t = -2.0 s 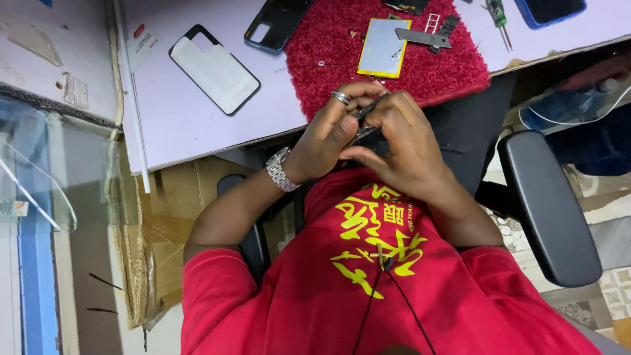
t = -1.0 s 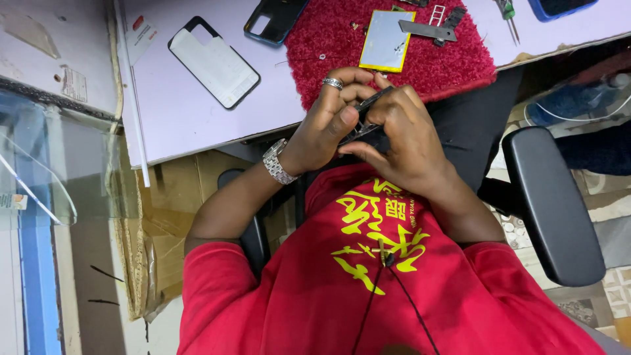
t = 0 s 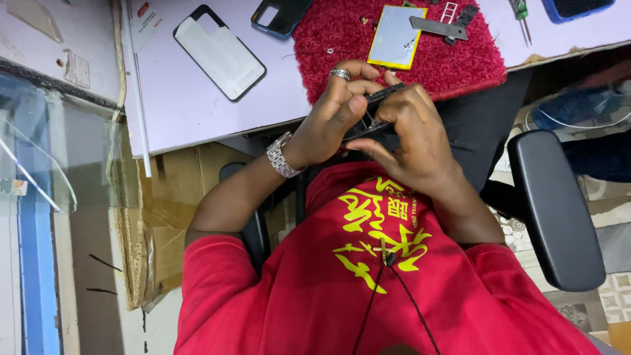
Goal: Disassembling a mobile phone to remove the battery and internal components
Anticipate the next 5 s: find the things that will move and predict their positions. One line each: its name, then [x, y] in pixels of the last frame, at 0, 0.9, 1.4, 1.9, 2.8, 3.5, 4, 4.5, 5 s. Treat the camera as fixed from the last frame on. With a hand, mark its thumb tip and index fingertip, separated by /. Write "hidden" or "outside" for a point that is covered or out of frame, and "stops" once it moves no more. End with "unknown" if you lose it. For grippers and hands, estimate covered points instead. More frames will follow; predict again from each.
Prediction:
phone midframe chassis: [375, 98] [375, 109] [379, 105] [381, 106] [374, 114] [357, 139] [340, 106] [336, 113] [336, 132]
phone display panel: [371, 128] [388, 122] [399, 126] [393, 125] [387, 129] [398, 142] [384, 104] [383, 105] [377, 123]
left hand: [360, 101]/[374, 77] [377, 157]/[375, 76] [385, 150]/[363, 68] [388, 146]/[367, 75] [381, 141]/[371, 76] [377, 175]/[359, 90] [372, 133]/[335, 84] [364, 154]/[339, 97] [360, 177]/[356, 141]
right hand: [349, 148]/[378, 118] [377, 133]/[403, 109] [397, 130]/[411, 117] [424, 112]/[407, 111] [421, 119]/[392, 123] [447, 130]/[426, 123] [433, 59]/[434, 26] [389, 117]/[361, 80] [371, 159]/[351, 94]

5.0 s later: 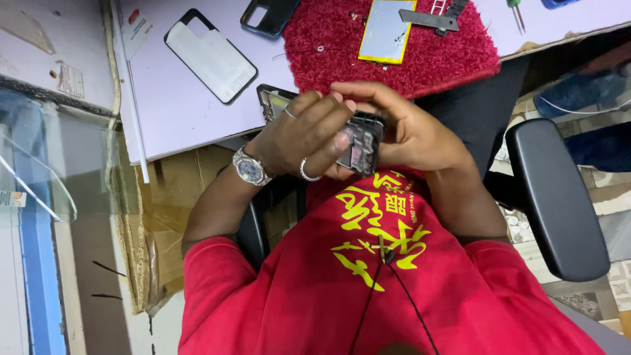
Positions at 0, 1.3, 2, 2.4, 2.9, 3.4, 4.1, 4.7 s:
phone midframe chassis: [325, 128] [350, 71] stops
phone display panel: [367, 117] [362, 71] [362, 72] [362, 74] [363, 73] stops
left hand: [352, 173]/[345, 137] [363, 130]/[346, 75] [356, 126]/[347, 75] [352, 127]/[347, 75] stops
right hand: [363, 154]/[339, 89] [356, 118]/[370, 66] [358, 114]/[368, 64] [360, 114]/[369, 64] [361, 115]/[370, 64] [365, 119]/[370, 65] [367, 112]/[374, 63] [370, 111]/[375, 64]

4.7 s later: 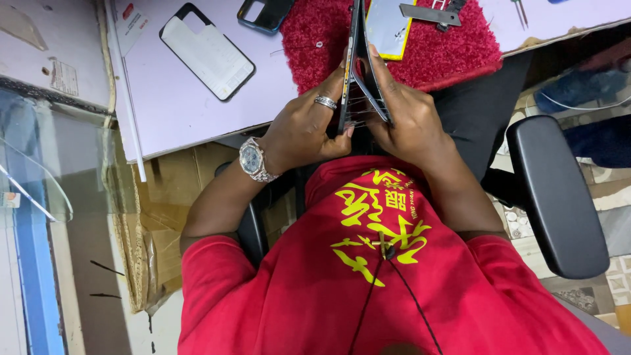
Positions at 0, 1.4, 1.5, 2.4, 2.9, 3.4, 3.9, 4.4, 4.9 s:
phone midframe chassis: [348, 65] [336, 60] [334, 60] [332, 52] [348, 41] [356, 39] [351, 38] [347, 42] [353, 43]
phone display panel: [368, 65] [352, 56] [350, 56] [344, 57] [360, 54] [371, 52] [369, 45] [362, 48] [365, 48]
left hand: [350, 124]/[345, 73] [344, 99]/[339, 43] [337, 100]/[339, 49] [328, 82]/[331, 44] [349, 80]/[338, 36] [335, 89]/[344, 45] [340, 82]/[344, 48] [353, 79]/[340, 48] [345, 83]/[342, 51]
right hand: [370, 107]/[376, 58] [364, 89]/[366, 55] [360, 92]/[364, 60] [329, 118]/[357, 62] [347, 102]/[370, 50] [358, 90]/[377, 47] [370, 70]/[372, 52] [381, 64]/[391, 40] [345, 99]/[367, 34]

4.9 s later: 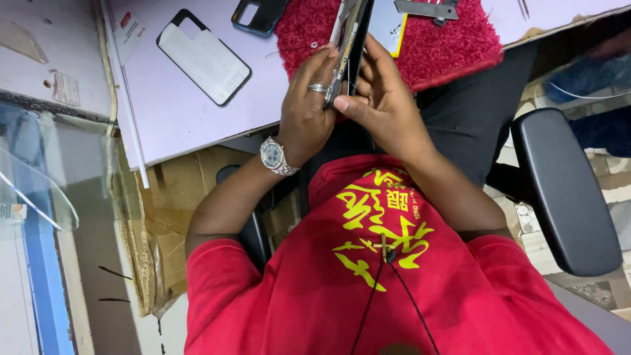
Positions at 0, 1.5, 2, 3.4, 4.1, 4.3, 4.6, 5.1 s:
phone midframe chassis: [345, 44] [348, 44] [351, 46] [353, 48] [359, 54] stops
phone display panel: [358, 49] [365, 51] [367, 53] [365, 65] [372, 64] [372, 61] [369, 65] [369, 69]
left hand: [340, 84]/[335, 53] [346, 90]/[340, 62] [341, 92]/[341, 65] [336, 98]/[337, 76] [346, 99]/[349, 69] [353, 102]/[347, 71] [345, 105]/[345, 74] [341, 104]/[344, 76]
right hand: [338, 102]/[359, 35] [353, 66]/[369, 13] [344, 68]/[355, 17] [357, 70]/[367, 10] [362, 73]/[376, 15] [362, 68]/[379, 5] [356, 67]/[364, 12] [357, 65]/[373, 7]

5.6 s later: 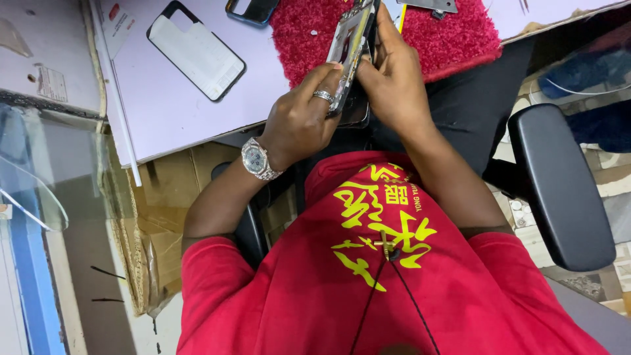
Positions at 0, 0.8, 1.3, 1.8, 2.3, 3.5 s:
phone midframe chassis: [350, 49] [349, 49] [350, 48] [372, 58] [383, 64] [383, 63]
phone display panel: [363, 61] [361, 68] [362, 66] [384, 78] [396, 80] [396, 81]
left hand: [336, 100]/[340, 68] [336, 97]/[335, 74] [336, 97]/[330, 79] [345, 115]/[353, 85] [353, 120]/[360, 95] [353, 118]/[359, 90]
right hand: [357, 59]/outside [354, 61]/outside [351, 63]/[370, 8] [356, 78]/[397, 0] [363, 82]/[395, 11] [369, 90]/[388, 17]

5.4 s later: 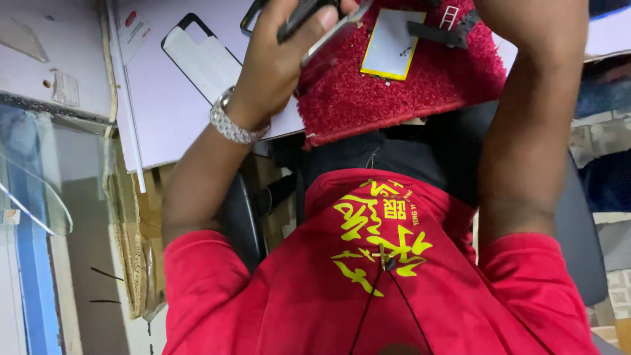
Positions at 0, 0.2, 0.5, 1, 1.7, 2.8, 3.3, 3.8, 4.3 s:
phone midframe chassis: [308, 12] outside outside outside outside [329, 93] [332, 99] [335, 100] [313, 50]
phone display panel: [330, 41] [325, 19] [333, 37] [341, 30] [338, 42] [336, 136] [342, 136] [343, 145] [336, 124]
left hand: [328, 14]/outside outside outside outside outside [316, 135]/[366, 46] [317, 139]/[363, 61] [321, 141]/[364, 69] [292, 83]/[349, 24]

